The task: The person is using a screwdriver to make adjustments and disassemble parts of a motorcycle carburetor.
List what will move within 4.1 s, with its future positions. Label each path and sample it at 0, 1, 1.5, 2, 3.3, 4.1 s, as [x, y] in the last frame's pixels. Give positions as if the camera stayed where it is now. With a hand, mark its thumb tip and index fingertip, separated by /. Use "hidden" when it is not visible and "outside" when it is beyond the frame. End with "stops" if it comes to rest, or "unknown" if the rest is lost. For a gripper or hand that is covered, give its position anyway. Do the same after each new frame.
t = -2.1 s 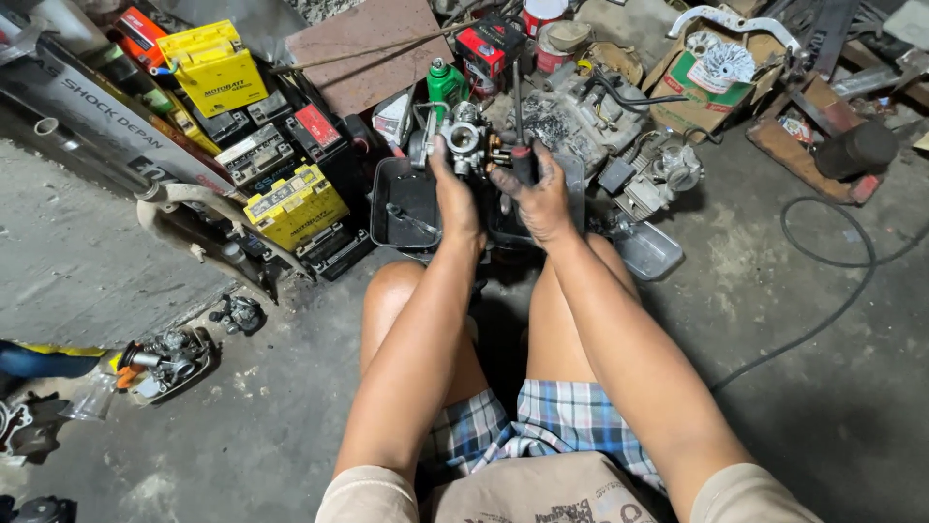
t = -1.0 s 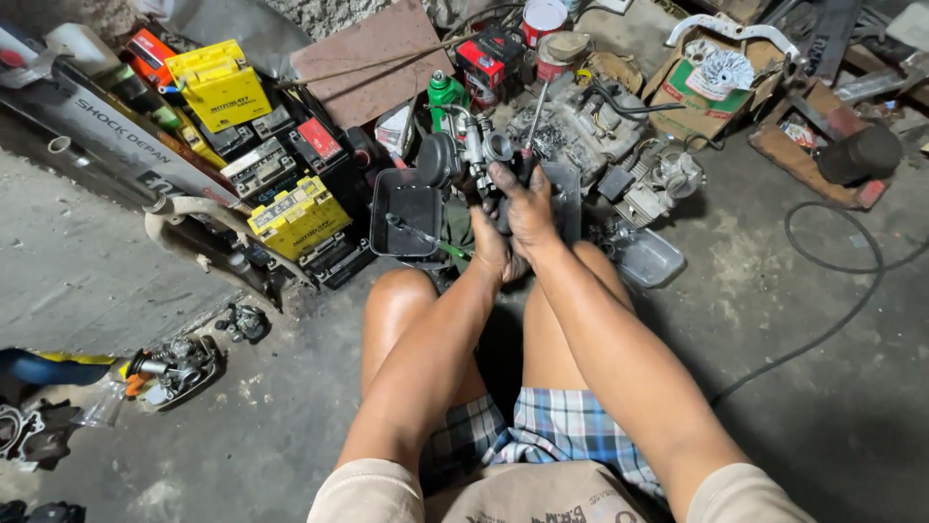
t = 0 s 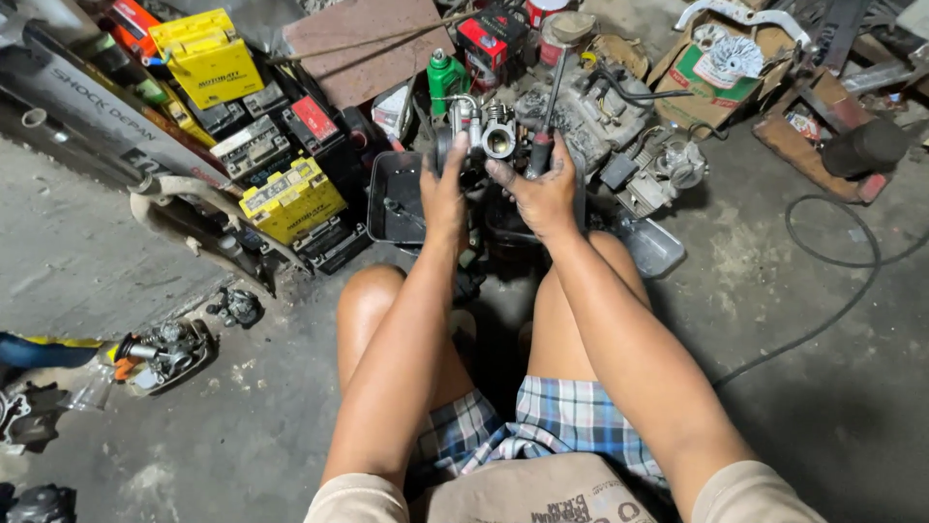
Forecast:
metal motorcycle carburetor: [482, 139] [463, 153] [462, 153] [466, 153] [479, 151] [455, 145]
black and red screwdriver: [544, 131] [527, 140] [524, 144] [530, 142] [534, 137] [536, 136]
left hand: [462, 138]/[449, 140] [446, 138]/[432, 142] [447, 139]/[429, 141] [449, 138]/[428, 140] [451, 145]/[440, 157] [409, 132]/[443, 132]
right hand: [487, 154]/[521, 132] [481, 174]/[510, 135] [484, 182]/[511, 140] [488, 183]/[514, 142] [491, 170]/[516, 148] [508, 157]/[516, 146]

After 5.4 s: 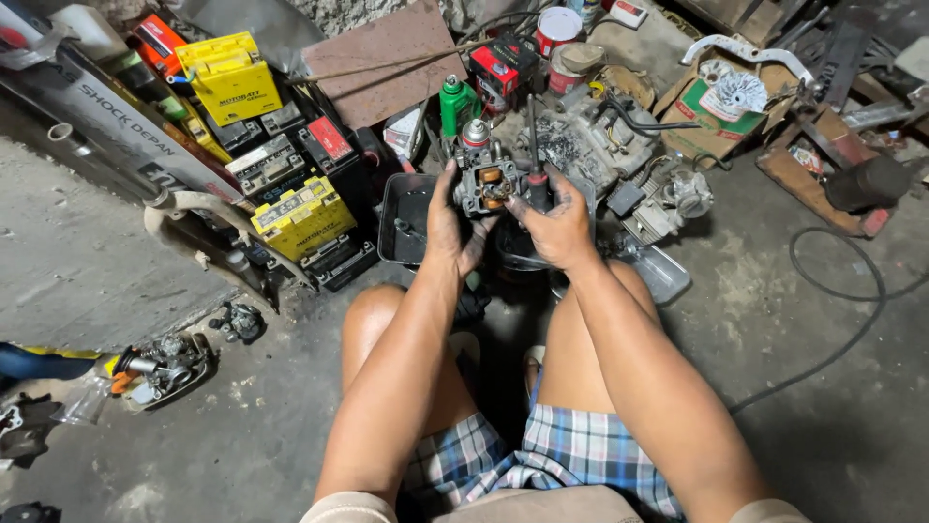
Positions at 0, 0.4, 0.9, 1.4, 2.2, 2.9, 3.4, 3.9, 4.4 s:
metal motorcycle carburetor: [485, 183] [489, 189] [460, 174] [447, 160] [426, 162] [426, 167] [432, 166] [422, 161] [417, 162]
black and red screwdriver: [536, 170] [527, 177] [539, 161] [525, 176] [516, 196] [513, 197] [514, 199] [518, 197] [525, 194]
left hand: [453, 152]/[484, 161] [468, 155]/[490, 168] [436, 148]/[459, 155] [420, 150]/[447, 152] [390, 148]/[428, 157] [382, 152]/[426, 151] [385, 151]/[427, 152] [396, 149]/[423, 155] [411, 155]/[385, 186]
right hand: [507, 198]/[522, 186] [497, 210]/[517, 179] [542, 194]/[550, 155] [534, 199]/[529, 160] [537, 217]/[529, 188] [531, 220]/[519, 188] [535, 221]/[524, 190] [544, 218]/[535, 194] [553, 198]/[560, 175]

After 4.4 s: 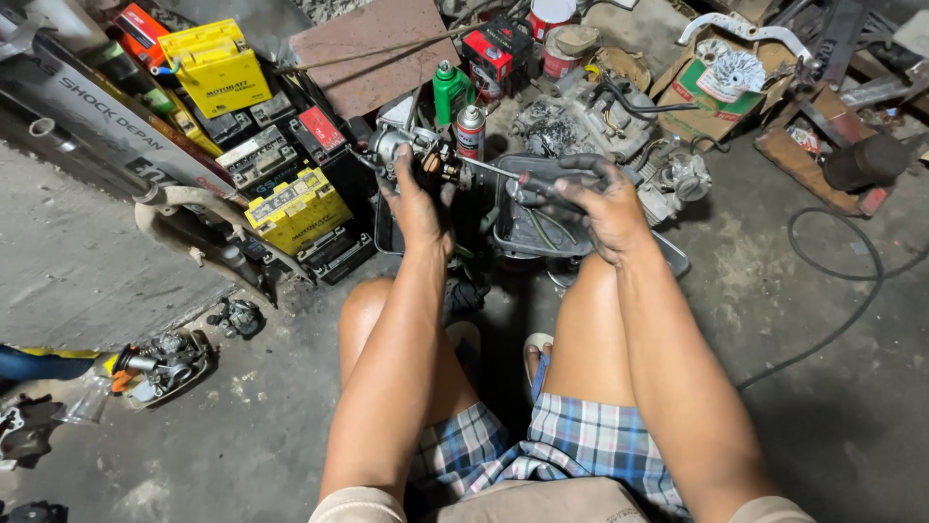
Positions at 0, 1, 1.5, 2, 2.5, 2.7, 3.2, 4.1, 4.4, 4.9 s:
black and red screwdriver: [523, 180] [540, 169] stops
left hand: [405, 143]/[380, 176] [424, 146]/[376, 162] [419, 154]/[376, 171] [423, 157]/[383, 179] [421, 152]/[382, 176] [419, 150]/[381, 175] stops
right hand: [551, 183]/[558, 160] [603, 145]/[575, 182] [575, 160]/[579, 173] [578, 158]/[585, 155] [580, 161]/[588, 160] [589, 152]/[584, 163] [572, 165]/[582, 156] [572, 163]/[584, 154] [577, 159]/[580, 160] [591, 152]/[587, 156]

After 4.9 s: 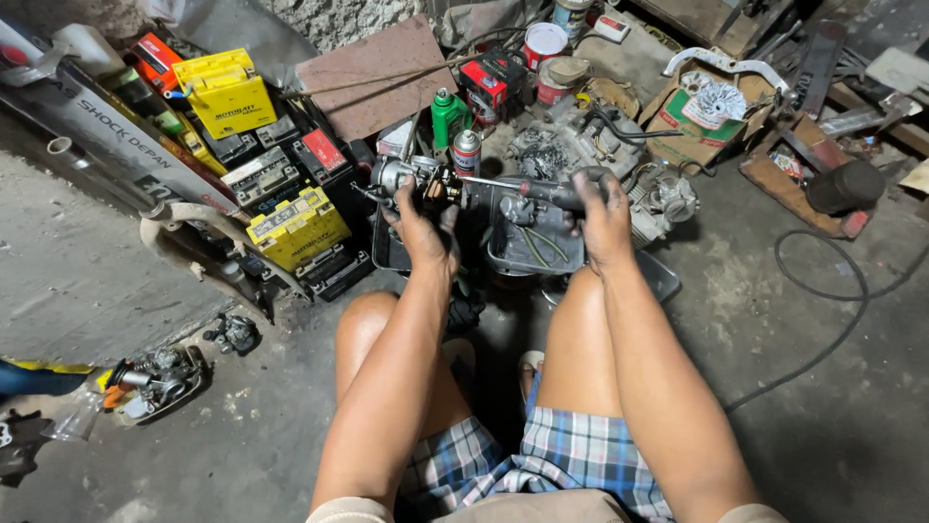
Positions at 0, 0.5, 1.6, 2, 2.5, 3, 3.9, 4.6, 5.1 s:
metal motorcycle carburetor: [415, 179] [419, 182] [419, 182] [426, 183] [430, 181] [431, 183] [440, 180] [461, 184] [464, 183]
black and red screwdriver: [528, 189] [531, 186] [528, 185] [534, 176] [553, 172] [512, 198] [504, 202] hidden hidden
left hand: [411, 171]/[385, 195] [411, 175]/[401, 190] [407, 179]/[415, 189] [396, 168]/[423, 171] [398, 170]/[428, 169] [397, 169]/[430, 169] [401, 172]/[448, 176] [443, 168]/[430, 197] [451, 167]/[428, 198]
right hand: [579, 175]/[576, 179] [574, 181]/[584, 169] [571, 186]/[583, 169] [592, 171]/[582, 180] [521, 221]/[535, 184] [506, 224]/[520, 206] [516, 236]/[527, 230] [508, 177]/[509, 180] [511, 182]/[512, 181]

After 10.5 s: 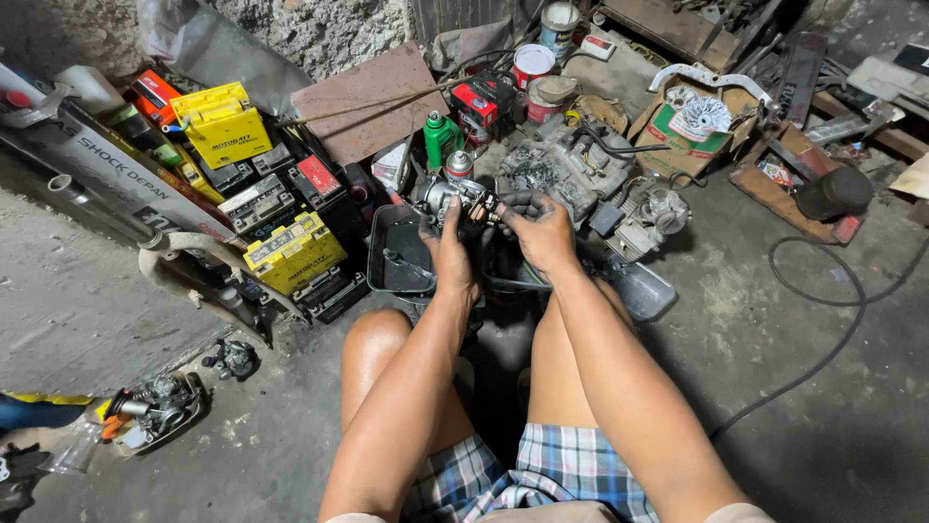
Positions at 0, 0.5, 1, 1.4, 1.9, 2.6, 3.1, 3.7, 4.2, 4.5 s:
left hand: [455, 192]/[427, 208] [444, 190]/[441, 203] [441, 192]/[430, 211] [434, 191]/[451, 195] [439, 190]/[458, 192] [444, 191]/[467, 196] [438, 183]/[468, 190] [445, 187]/[462, 191] [444, 179]/[441, 198] [453, 186]/[424, 209]
right hand: [500, 206]/[504, 200] [512, 197]/[508, 199] [498, 198]/[498, 208] [510, 196]/[507, 196] [493, 208]/[488, 192] [497, 213]/[494, 200] [492, 218]/[490, 194] [478, 221]/[491, 196] [472, 227]/[487, 195] [471, 217]/[492, 197]

